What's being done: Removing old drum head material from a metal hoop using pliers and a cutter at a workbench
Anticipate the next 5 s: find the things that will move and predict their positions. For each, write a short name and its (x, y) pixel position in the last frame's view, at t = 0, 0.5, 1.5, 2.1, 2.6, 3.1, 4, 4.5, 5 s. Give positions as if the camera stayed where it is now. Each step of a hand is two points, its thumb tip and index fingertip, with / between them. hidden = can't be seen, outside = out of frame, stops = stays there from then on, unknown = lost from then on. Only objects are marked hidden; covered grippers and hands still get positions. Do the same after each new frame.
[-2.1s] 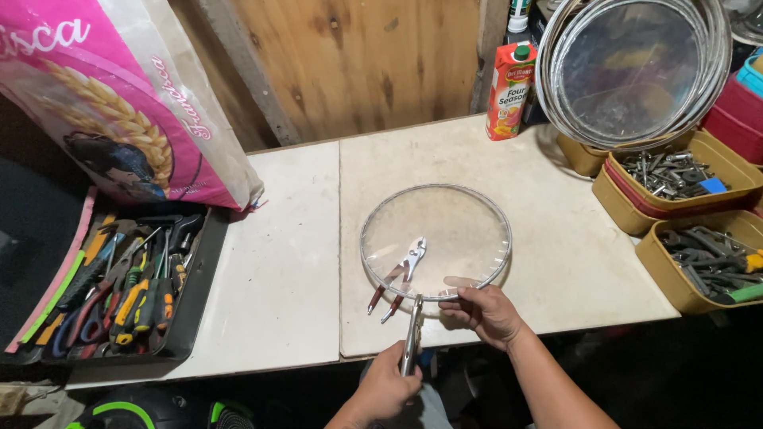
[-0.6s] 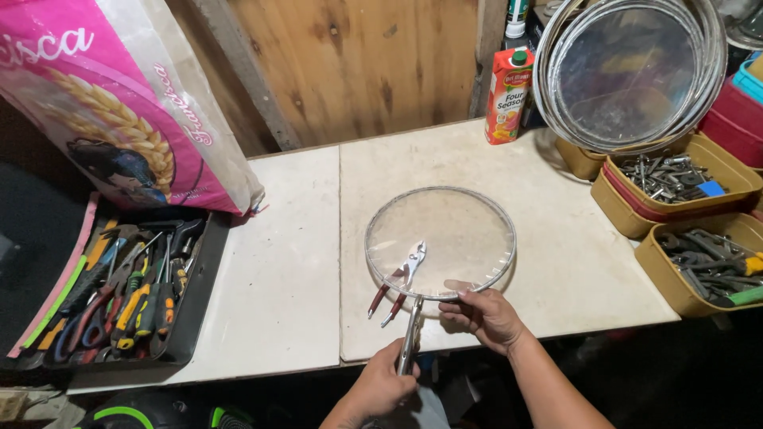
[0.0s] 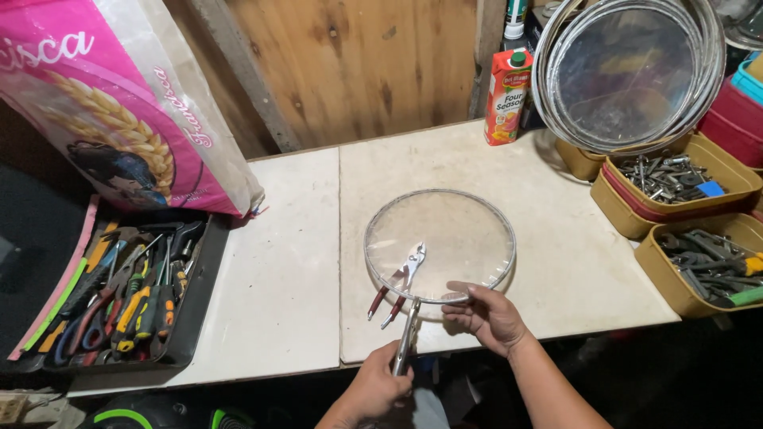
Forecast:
left hand: (412, 377)/(418, 359) (416, 376)/(422, 358) (418, 380)/(428, 352) (422, 383)/(433, 352) (406, 378)/(420, 350) (416, 371)/(426, 348) (422, 377)/(431, 353) (407, 379)/(420, 352) (416, 377)/(425, 359)

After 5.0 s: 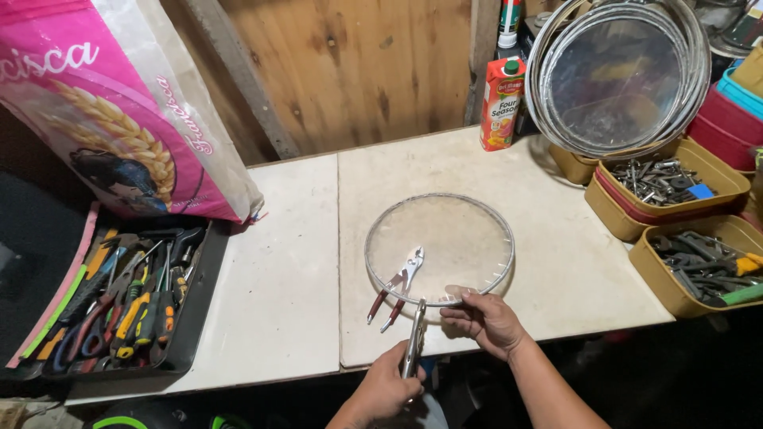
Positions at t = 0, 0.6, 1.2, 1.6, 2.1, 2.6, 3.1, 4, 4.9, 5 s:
left hand: (415, 381)/(424, 362) (416, 379)/(426, 351) (420, 378)/(429, 356) (426, 373)/(432, 348) (425, 372)/(430, 355) (428, 373)/(435, 354) (419, 377)/(425, 362) stops

